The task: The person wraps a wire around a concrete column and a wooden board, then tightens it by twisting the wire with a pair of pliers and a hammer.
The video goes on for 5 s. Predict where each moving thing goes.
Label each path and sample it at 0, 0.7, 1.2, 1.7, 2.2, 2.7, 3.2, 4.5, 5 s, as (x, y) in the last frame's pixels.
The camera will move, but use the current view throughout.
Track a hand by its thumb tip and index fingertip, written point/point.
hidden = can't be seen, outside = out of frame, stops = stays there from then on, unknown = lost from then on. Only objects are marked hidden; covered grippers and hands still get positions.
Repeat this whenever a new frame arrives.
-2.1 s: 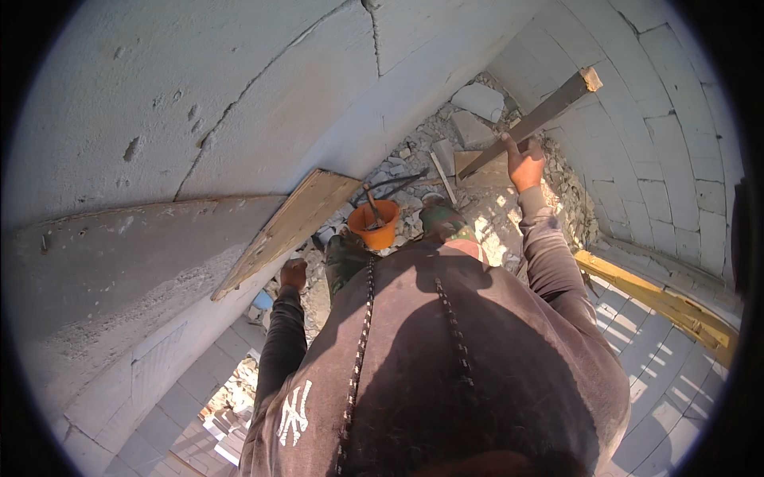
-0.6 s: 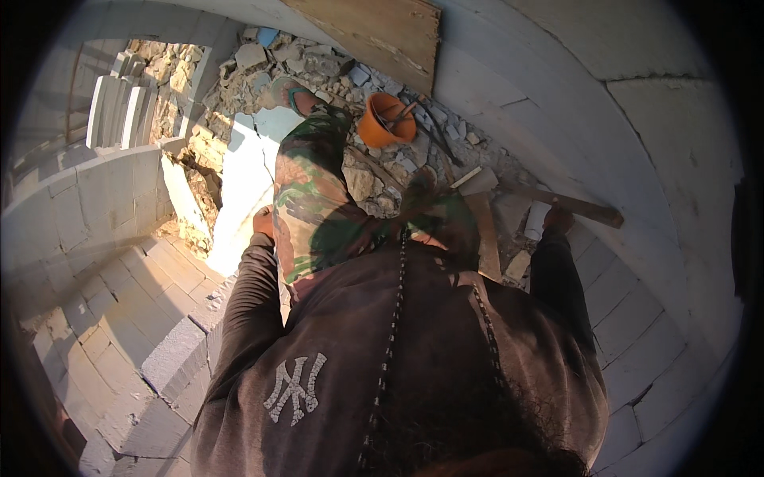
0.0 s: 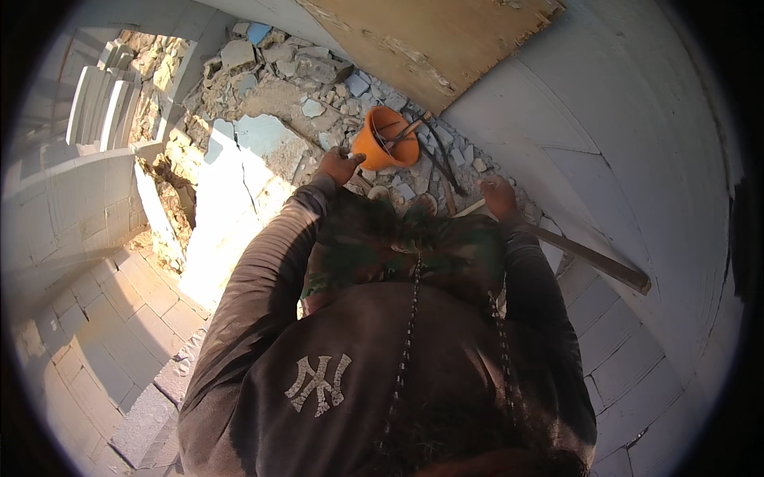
orange plastic bucket: (387, 140) (375, 142) (359, 100) (348, 89) stops
claw hammer with orange handle: (407, 131) (393, 141) (418, 131) (465, 165) stops
looped bundle of black wire: (442, 161) (428, 149) (451, 146) (480, 162) (489, 172) (486, 180) (479, 179) (432, 154) (427, 160)
left hand: (362, 156)/(346, 154) (348, 149)/(349, 147) (329, 109)/(332, 99) (335, 108)/(333, 107) (361, 102)/(363, 99) (361, 97)/(360, 95) (363, 98)/(361, 94) (409, 155)/(416, 155) (422, 143)/(429, 152)
right hand: (481, 183)/(486, 182) (419, 134)/(417, 122) (456, 155)/(460, 142) (488, 172)/(488, 168) (523, 180)/(525, 175) (529, 187)/(520, 185) (514, 181)/(507, 181) (445, 154)/(445, 148) (436, 159)/(437, 156)

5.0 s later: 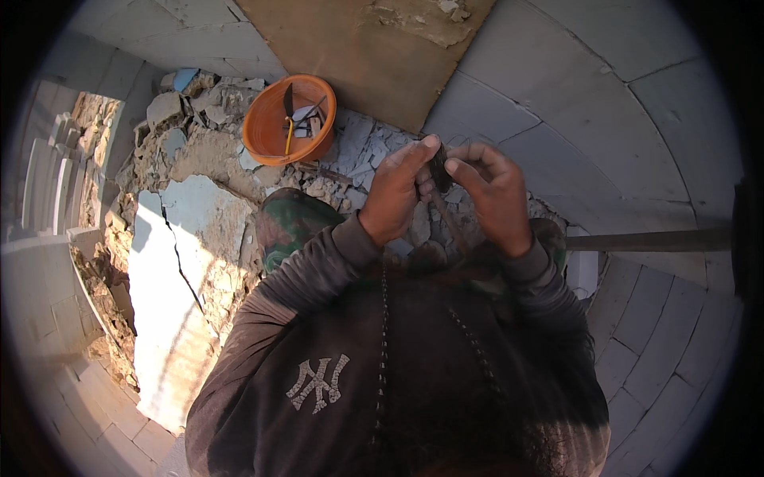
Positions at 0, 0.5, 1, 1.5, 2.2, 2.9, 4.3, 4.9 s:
looped bundle of black wire: (439, 169) (436, 179) (435, 188) (445, 175) (335, 167) (107, 169) (176, 152) (295, 135)
thin tie wire strands: hidden hidden hidden (474, 138) (597, 186) (547, 156) hidden hidden
left hand: (424, 142)/(438, 157) (431, 157)/(436, 168) (439, 161)/(442, 173) (443, 160)/(447, 172) (326, 128)/(334, 138) (136, 196)/(143, 195) (154, 138)/(161, 157) (270, 140)/(280, 154)
right hand: (455, 163)/(453, 159) (453, 173)/(451, 174) (458, 176)/(460, 182) (487, 140)/(484, 153) (729, 193)/(714, 172) (674, 143)/(652, 150) (383, 130)/(375, 81) (388, 128)/(403, 118)

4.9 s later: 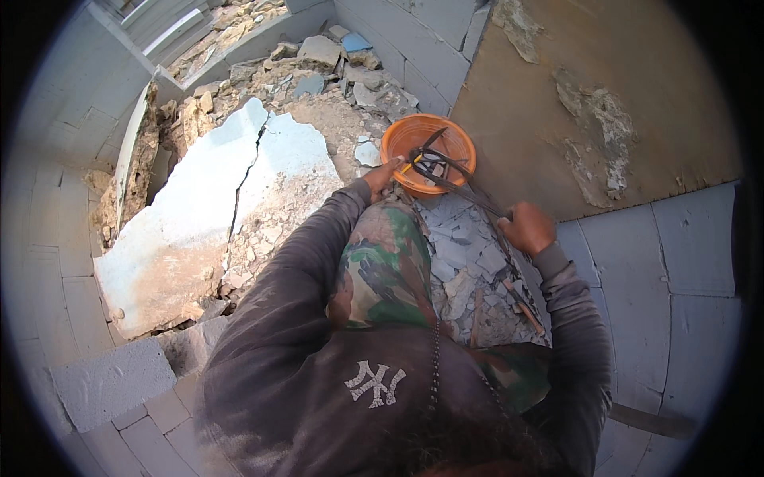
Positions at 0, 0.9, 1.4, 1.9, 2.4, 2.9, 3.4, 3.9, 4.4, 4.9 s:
orange plastic bucket: (427, 154) (343, 76) (338, 86) (341, 89) (328, 98) stops
looped bundle of black wire: (460, 181) (383, 58) (399, 71) stops
thin tie wire strands: hidden (568, 283) (553, 290) (559, 275) (526, 232) (490, 207) (474, 164) (434, 137) (378, 94) (439, 31)
left hand: (398, 155)/(395, 171) (344, 92)/(354, 94) (344, 90)/(354, 102) (336, 106)/(343, 109) (391, 132)/(403, 141) (473, 136)/(483, 160) (477, 86)/(494, 114) outside outside outside
right hand: (501, 221)/(513, 220) (606, 282)/(599, 289) (573, 298)/(570, 297) (589, 292)/(589, 281) (559, 255)/(557, 243) (508, 253)/(507, 245) (482, 251)/(483, 243) (525, 240)/(523, 232) (578, 279)/(547, 283) (605, 240)/(582, 234)

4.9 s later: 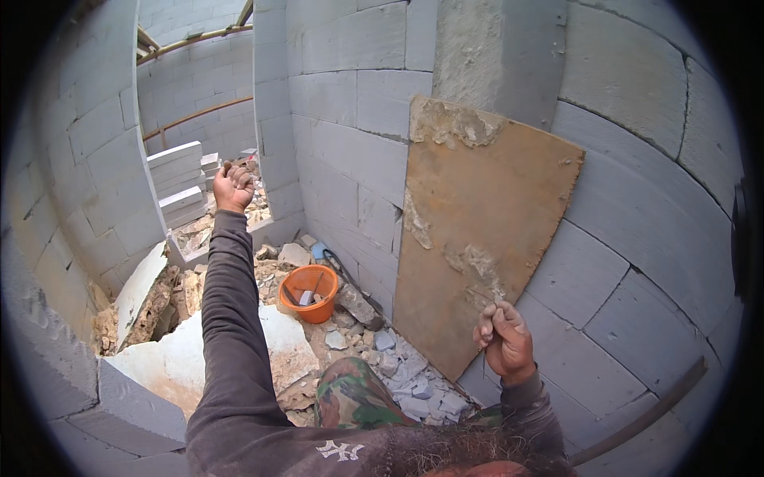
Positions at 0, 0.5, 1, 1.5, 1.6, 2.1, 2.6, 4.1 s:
thin tie wire strands: (370, 248) (375, 240) (386, 236) (386, 231) (374, 252) (404, 233) (427, 221) (408, 262)
left hand: (229, 160)/(228, 173) (237, 152)/(239, 158) (243, 162)/(250, 155) (235, 153)/(241, 152) (237, 144)/(245, 142) (359, 143)/(382, 147) (408, 169)/(421, 169) (390, 184)/(401, 184)
right hand: (486, 324)/(471, 329) (502, 317)/(493, 319) (513, 313)/(501, 311) (511, 307)/(503, 310) (483, 321)/(477, 324) (430, 283)/(436, 257) (453, 274)/(446, 269) (436, 321)/(432, 324)

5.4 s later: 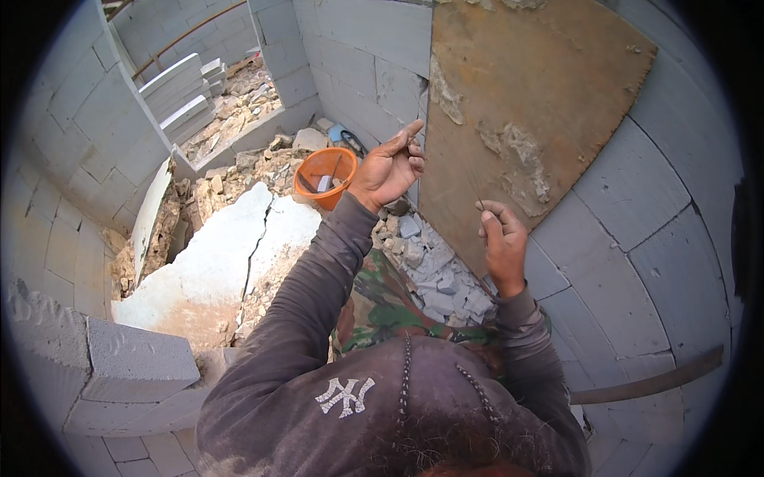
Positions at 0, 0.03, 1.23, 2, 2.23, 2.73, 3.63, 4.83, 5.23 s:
thin tie wire strands: (444, 169) (444, 171) (450, 164) (466, 163) (467, 167) (474, 185) (444, 206) (464, 239) (463, 257)
left hand: (400, 133)/(422, 127) (400, 134)/(421, 127) (418, 125)/(423, 127) (466, 168)/(458, 170) (469, 181)/(462, 183) (475, 189)/(468, 187) (435, 214)/(439, 205) (455, 234)/(454, 234) (450, 248)/(458, 242)
right hand: (486, 213)/(479, 207) (486, 213)/(479, 207) (482, 213)/(477, 210) (485, 184)/(485, 177) (474, 199)/(475, 197) (480, 200)/(472, 216) (451, 214)/(440, 221) (466, 251)/(472, 235) (487, 264)/(465, 267)

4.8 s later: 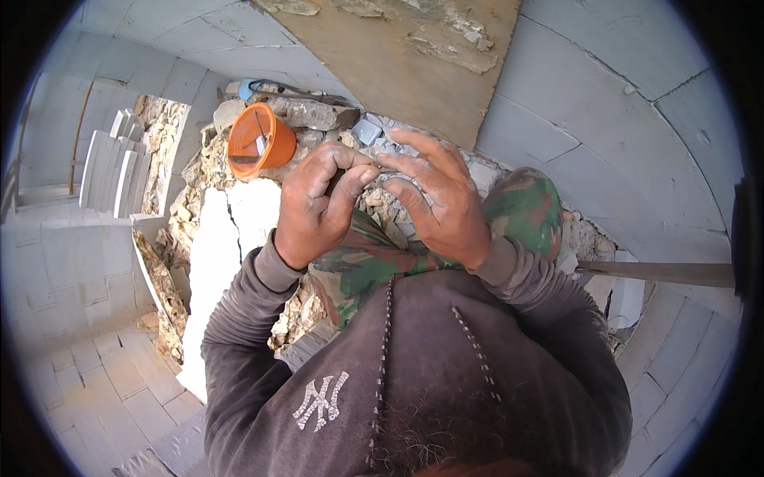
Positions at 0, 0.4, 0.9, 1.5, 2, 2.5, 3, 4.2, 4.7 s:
claw hammer with orange handle: hidden hidden hidden hidden hidden (608, 225) (623, 242) hidden hidden
thin tie wire strands: (382, 169) (393, 195) (258, 121) (199, 55) hidden hidden hidden hidden hidden
left hand: (366, 170)/(364, 171) (365, 198)/(368, 188) (247, 138)/(249, 122) (169, 52)/(185, 46) unknown
right hand: (392, 186)/(390, 159) (434, 186)/(411, 196) (536, 193)/(540, 187) (544, 203)/(554, 201) (587, 312)/(594, 314) (611, 267)/(627, 255) (615, 295)/(633, 282) unknown

